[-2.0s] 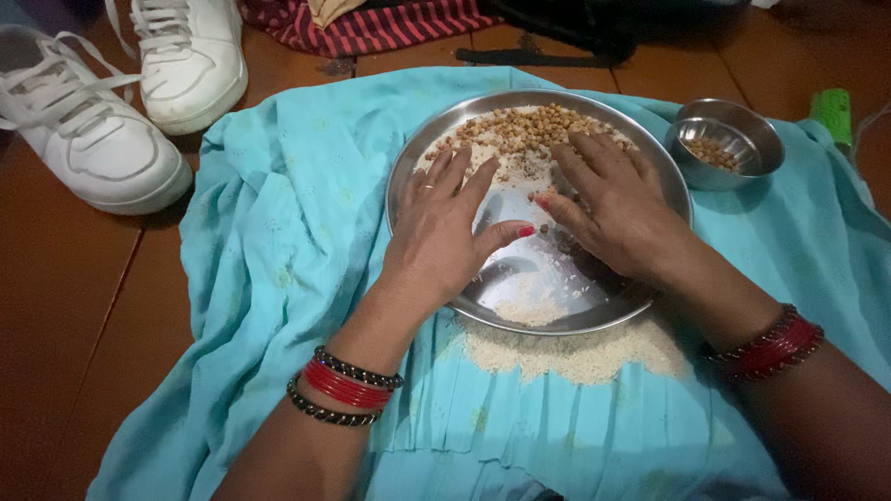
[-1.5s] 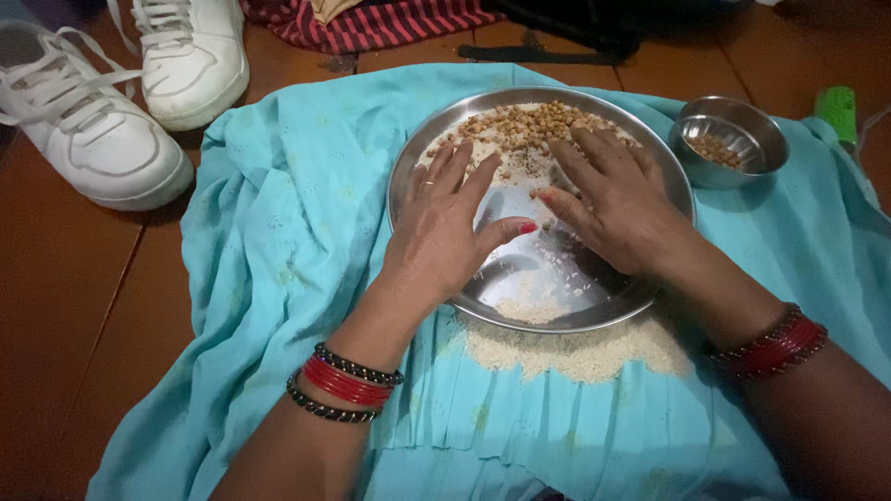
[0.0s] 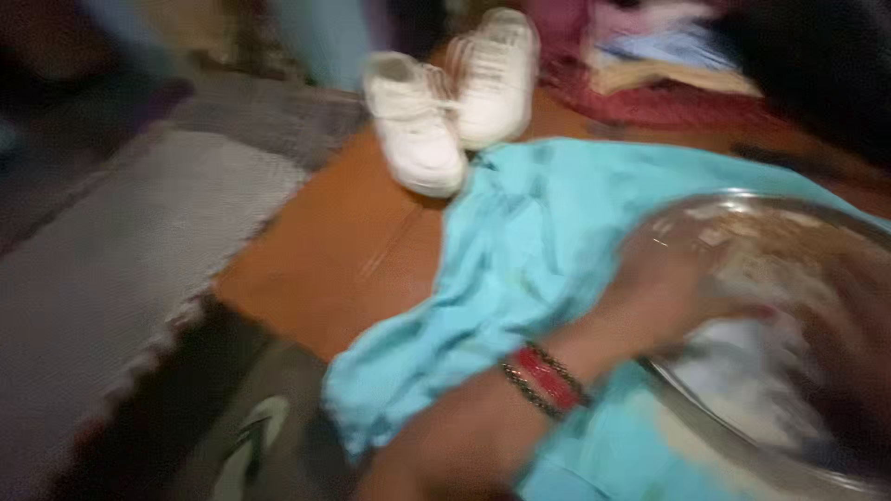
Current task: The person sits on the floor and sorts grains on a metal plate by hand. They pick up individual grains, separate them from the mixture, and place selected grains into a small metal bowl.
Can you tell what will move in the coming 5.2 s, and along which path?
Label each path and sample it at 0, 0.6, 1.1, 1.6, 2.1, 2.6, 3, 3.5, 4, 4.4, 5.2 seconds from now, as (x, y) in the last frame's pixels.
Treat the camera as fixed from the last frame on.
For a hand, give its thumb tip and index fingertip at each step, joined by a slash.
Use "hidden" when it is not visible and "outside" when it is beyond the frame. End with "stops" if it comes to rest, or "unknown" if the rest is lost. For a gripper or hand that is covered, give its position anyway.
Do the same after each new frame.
left hand: (768, 315)/(737, 233) outside/(867, 299) (843, 246)/(856, 220) (615, 172)/(618, 158) (582, 169)/(591, 155) (586, 169)/(595, 158) (583, 168)/(594, 155) (583, 169)/(593, 158) (581, 168)/(591, 155) (573, 161)/(581, 145) (570, 162)/(579, 144)

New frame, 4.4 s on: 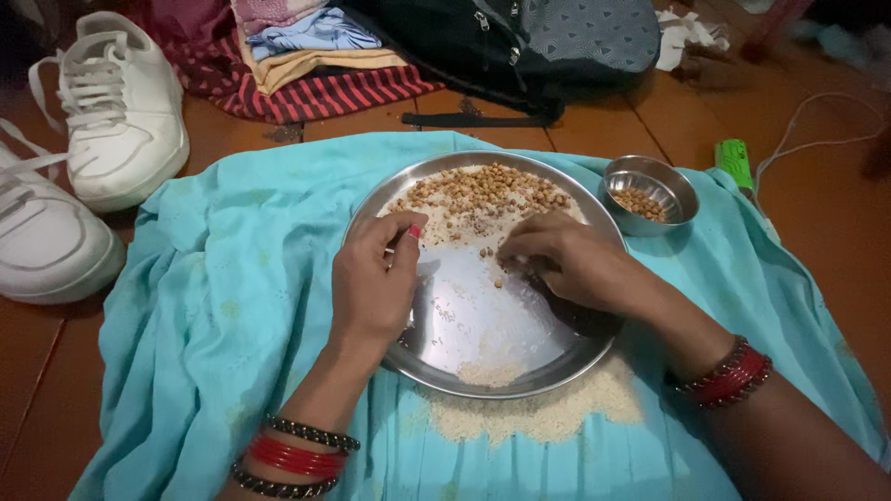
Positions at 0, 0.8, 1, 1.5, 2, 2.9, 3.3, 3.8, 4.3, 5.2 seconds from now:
left hand: (412, 232)/(419, 217) (410, 233)/(417, 216) (403, 230)/(410, 212) (394, 228)/(402, 209) stops
right hand: (526, 268)/(502, 256) (536, 248)/(535, 240) (538, 251)/(532, 239) (531, 264)/(527, 256) (634, 184)/(639, 179) (534, 277)/(530, 269) (539, 254)/(530, 244) (503, 267)/(500, 260) (627, 183)/(629, 176) (491, 263)/(486, 253)

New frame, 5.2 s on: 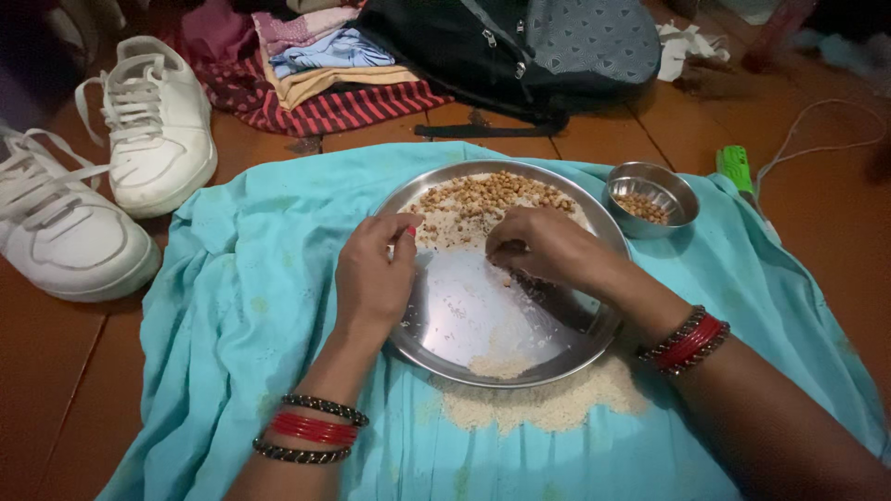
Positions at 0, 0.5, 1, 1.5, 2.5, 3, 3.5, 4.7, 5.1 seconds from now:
right hand: (498, 264)/(493, 255) (539, 207)/(533, 208) (518, 264)/(516, 255) (516, 240)/(509, 243) (519, 241)/(511, 249) (627, 136)/(629, 170) (530, 249)/(523, 237) (518, 276)/(521, 274) (538, 247)/(530, 242)

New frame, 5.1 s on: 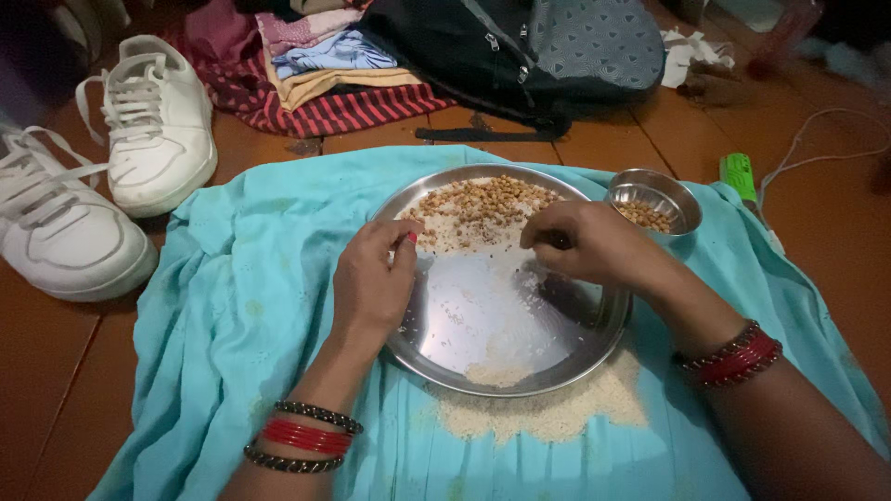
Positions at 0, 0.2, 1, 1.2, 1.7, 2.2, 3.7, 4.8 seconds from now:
right hand: (540, 254)/(532, 248) (529, 267)/(526, 259) (606, 205)/(614, 202) (623, 190)/(626, 185) (552, 263)/(549, 257) (553, 266)/(548, 257) (542, 257)/(538, 248) (543, 250)/(540, 245)

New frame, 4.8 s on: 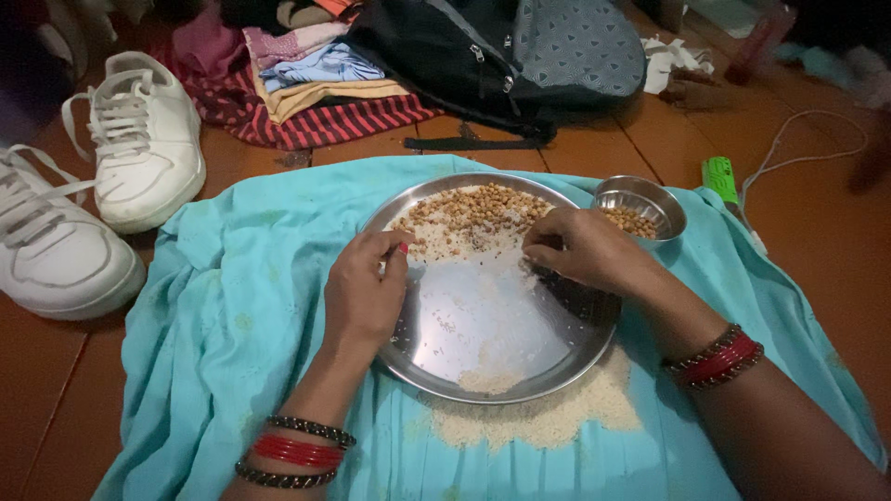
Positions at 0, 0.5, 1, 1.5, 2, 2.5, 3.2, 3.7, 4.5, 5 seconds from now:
left hand: (398, 250)/(405, 235) (400, 249)/(406, 236) (399, 249)/(405, 236) (400, 250)/(405, 236) (399, 251)/(406, 236) (400, 251)/(406, 237) (398, 251)/(405, 236) (397, 251)/(404, 236) (405, 279)/(406, 269) (386, 276)/(389, 264)
right hand: (531, 257)/(528, 252) (528, 267)/(523, 258) (528, 268)/(522, 261) (522, 269)/(524, 261) (600, 206)/(613, 209) (578, 223)/(566, 214) (516, 267)/(494, 252) (507, 283)/(465, 262) (495, 287)/(488, 280) (501, 266)/(505, 261)

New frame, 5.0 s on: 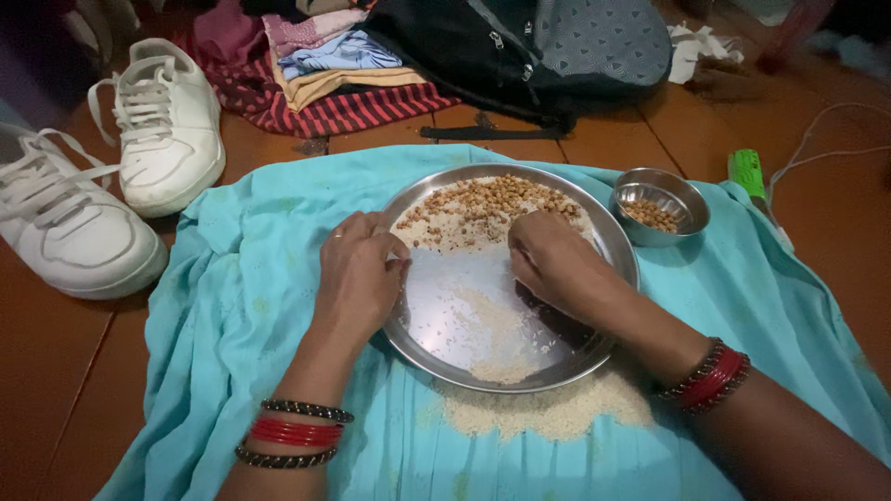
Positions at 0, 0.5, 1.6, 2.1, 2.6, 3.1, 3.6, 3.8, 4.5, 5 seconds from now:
left hand: (399, 265)/(402, 253) (387, 258)/(402, 235) (430, 296)/(477, 267) (427, 285)/(450, 260) (425, 280)/(445, 255) (427, 279)/(445, 254) (434, 268)/(440, 250) (425, 263)/(432, 243) (412, 257)/(418, 230) (418, 258)/(420, 236)
right hand: (515, 258)/(519, 253) (518, 253)/(507, 242) (510, 256)/(503, 244) (497, 281)/(487, 270) (489, 291)/(486, 279) (497, 280)/(493, 268) (499, 288)/(495, 278) (516, 264)/(514, 257) (568, 233)/(541, 220) (546, 242)/(535, 231)

